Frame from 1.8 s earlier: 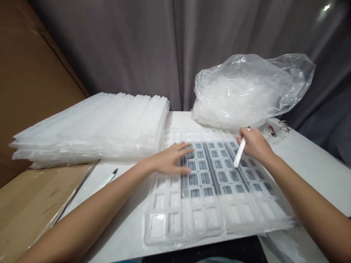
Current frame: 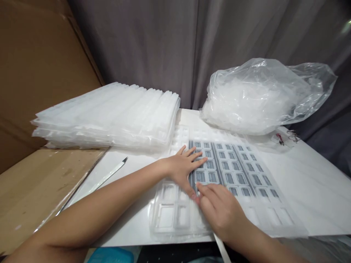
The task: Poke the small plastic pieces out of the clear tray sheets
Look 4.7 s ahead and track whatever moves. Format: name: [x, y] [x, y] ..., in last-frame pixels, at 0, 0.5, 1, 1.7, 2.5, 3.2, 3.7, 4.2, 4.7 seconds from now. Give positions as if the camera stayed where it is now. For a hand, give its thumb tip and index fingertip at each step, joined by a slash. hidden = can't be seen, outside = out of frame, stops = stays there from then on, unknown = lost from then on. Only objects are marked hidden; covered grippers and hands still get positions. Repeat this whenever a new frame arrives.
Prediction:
white craft knife: [217, 237] [280, 192] [272, 191] [263, 190] [205, 205] [245, 191] [202, 182] [215, 186] [201, 167]
left hand: [193, 199]/[207, 158] [192, 198]/[208, 158] [195, 227]/[217, 172] [188, 223]/[215, 169] [167, 232]/[194, 169] [162, 235]/[193, 171] [171, 215]/[184, 162] [168, 222]/[184, 163] [178, 199]/[180, 156]
right hand: [202, 200]/[201, 207] [249, 173]/[253, 180] unknown

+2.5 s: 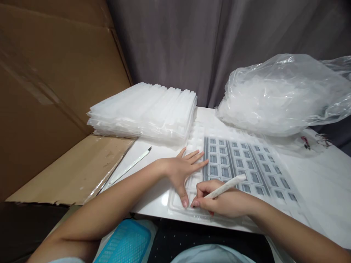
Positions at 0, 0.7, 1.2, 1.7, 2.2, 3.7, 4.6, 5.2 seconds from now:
white craft knife: [219, 191] [259, 183] [217, 171] [229, 176] [216, 158] [215, 160] [211, 135] [215, 127]
left hand: [184, 208]/[209, 160] [180, 210]/[208, 162] [187, 195]/[199, 153] [185, 200]/[199, 154] [194, 183]/[196, 147] [193, 178]/[194, 145] stops
right hand: [195, 204]/[204, 208] [238, 162]/[245, 170] [194, 183]/[204, 185] [219, 156]/[221, 162] [196, 166]/[204, 170] [204, 143]/[205, 146] [195, 143]/[202, 146] [201, 130]/[206, 134]

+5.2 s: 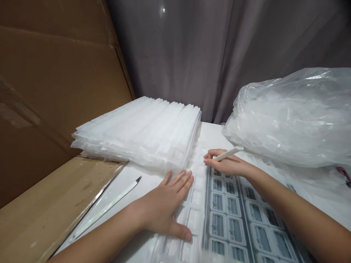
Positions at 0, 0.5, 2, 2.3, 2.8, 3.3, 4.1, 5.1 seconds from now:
white craft knife: [224, 155] [220, 155] [220, 147] [221, 140] [216, 143] [241, 137] [301, 208] [221, 146]
clear plastic tray sheet: [242, 218] [242, 218] [242, 218] [242, 218] [242, 218] [244, 214] [241, 218] [249, 212]
right hand: [207, 159]/[213, 164] [201, 165]/[210, 169] [211, 145]/[213, 148] [211, 141]/[215, 145] [203, 146]/[209, 149] [236, 119]/[236, 122] [293, 196]/[304, 203] [206, 156]/[209, 155]

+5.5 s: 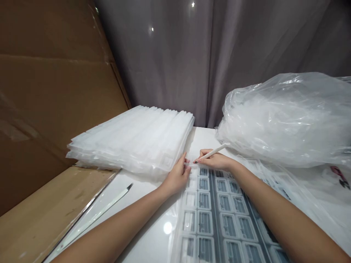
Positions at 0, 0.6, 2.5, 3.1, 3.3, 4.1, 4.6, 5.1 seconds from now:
white craft knife: [210, 153] [210, 154] hidden [212, 175] [211, 177] [232, 167] [208, 183] [207, 191]
clear plastic tray sheet: [241, 217] [242, 218] [245, 224] [249, 229] [249, 229] [249, 228] [249, 230] [248, 232]
left hand: [190, 166]/[187, 152] [189, 167]/[188, 153] [188, 167]/[186, 152] [188, 201]/[193, 159] [188, 201]/[193, 160] [189, 191]/[191, 155] [183, 218]/[195, 169] [183, 205]/[193, 161]

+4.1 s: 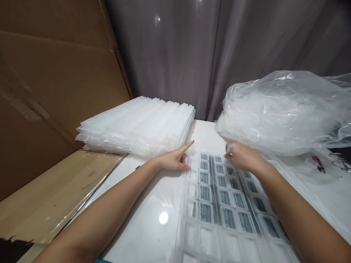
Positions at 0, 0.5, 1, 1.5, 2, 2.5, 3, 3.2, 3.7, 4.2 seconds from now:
white craft knife: [229, 150] [208, 163] [208, 168] [207, 174] [207, 185] [206, 186] [219, 196] [233, 174] [208, 211] [210, 209]
clear plastic tray sheet: [241, 197] [241, 198] [240, 200] [241, 203] [239, 204] [243, 211] [243, 214] [245, 218] stops
left hand: [191, 171]/[192, 142] [186, 190]/[196, 155] [186, 181]/[194, 147] [182, 197]/[196, 158] [180, 200]/[195, 160] [180, 214]/[184, 170] [174, 220]/[169, 182] [176, 245]/[169, 191] [171, 247]/[163, 194] [171, 246]/[163, 194]
right hand: [225, 155]/[226, 157] [194, 180]/[201, 178] [229, 159]/[225, 158] [191, 192]/[198, 191] [189, 204]/[195, 204] [188, 210]/[196, 205] [213, 185]/[209, 185] [234, 176]/[230, 178] [183, 240]/[193, 236] [185, 235]/[194, 237]

